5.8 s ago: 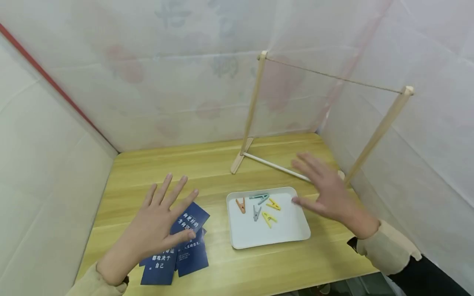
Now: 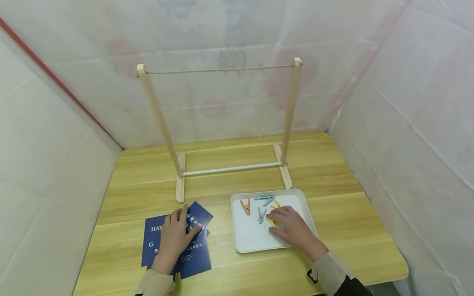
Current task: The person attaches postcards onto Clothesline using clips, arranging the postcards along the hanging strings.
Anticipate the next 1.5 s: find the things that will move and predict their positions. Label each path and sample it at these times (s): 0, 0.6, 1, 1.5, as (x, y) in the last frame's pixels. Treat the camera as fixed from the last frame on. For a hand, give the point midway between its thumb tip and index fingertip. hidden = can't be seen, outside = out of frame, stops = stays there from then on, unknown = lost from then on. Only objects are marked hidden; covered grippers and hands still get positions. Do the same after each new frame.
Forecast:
blue postcard with two large text lines: (193, 220) (196, 223) (195, 223) (200, 213)
left hand: (195, 219) (198, 219) (193, 209) (192, 203)

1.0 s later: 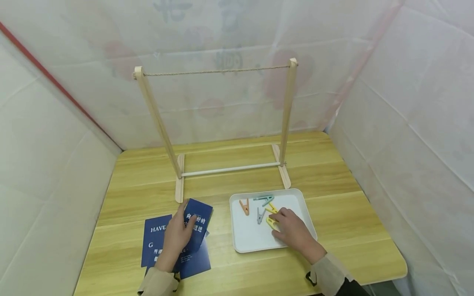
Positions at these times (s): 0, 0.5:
blue postcard with two large text lines: (194, 224) (199, 214)
right hand: (275, 227) (270, 219)

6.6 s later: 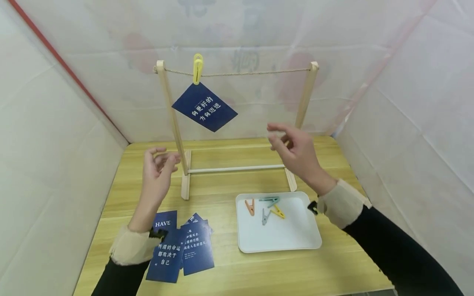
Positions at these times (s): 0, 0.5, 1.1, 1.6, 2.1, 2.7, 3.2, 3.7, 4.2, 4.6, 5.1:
blue postcard with small text: (197, 247) (197, 247) (198, 245) (202, 244) (208, 229) (209, 219) (213, 212) (215, 207) (219, 205) (223, 187) (231, 165)
gray clip: (265, 217) (265, 217) (265, 217) (265, 221) (265, 224) (267, 225) (265, 226) (267, 225) (267, 220) (268, 198) (273, 158)
left hand: (169, 152) (169, 203) (192, 224) (196, 225) (195, 223) (192, 208) (194, 210) (197, 205) (201, 200) (204, 183) (211, 160)
right hand: (273, 132) (275, 191) (260, 226) (262, 230) (262, 228) (263, 232) (262, 230) (264, 230) (265, 218) (268, 197) (275, 152)

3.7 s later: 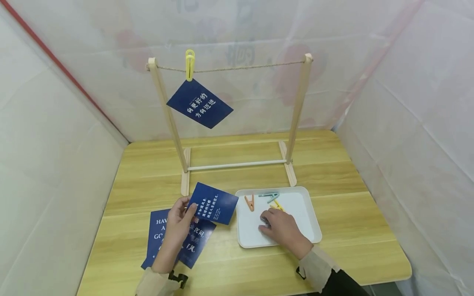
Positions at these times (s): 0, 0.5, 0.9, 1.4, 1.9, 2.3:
blue postcard with small text: (213, 204) (216, 202) (218, 184) (224, 161) (228, 148) (228, 134)
gray clip: (266, 221) (265, 216) (265, 194) (267, 153) (261, 128) (259, 105)
left hand: (196, 203) (199, 197) (201, 181) (206, 157) (212, 141) (212, 127)
right hand: (264, 226) (265, 215) (266, 193) (271, 148) (265, 122) (263, 100)

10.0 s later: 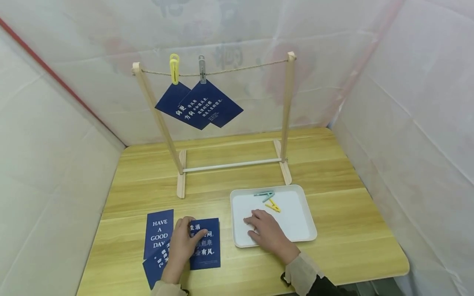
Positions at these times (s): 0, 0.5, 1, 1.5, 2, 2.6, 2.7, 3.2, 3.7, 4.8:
blue postcard with bold white and gray text: (204, 243) (203, 234) (204, 230) (203, 230) (203, 223) (206, 216) (205, 216) (202, 207) (203, 204) (208, 207)
orange clip: hidden hidden (259, 228) (259, 226) (259, 218) (264, 211) (264, 209) (264, 204) (262, 200) (263, 196)
left hand: (203, 229) (196, 219) (196, 219) (195, 220) (194, 219) (196, 216) (196, 215) (194, 208) stops
right hand: (250, 228) (253, 228) (254, 232) (254, 229) (259, 220) (264, 214) (265, 212) (265, 206) (262, 202) (263, 198)

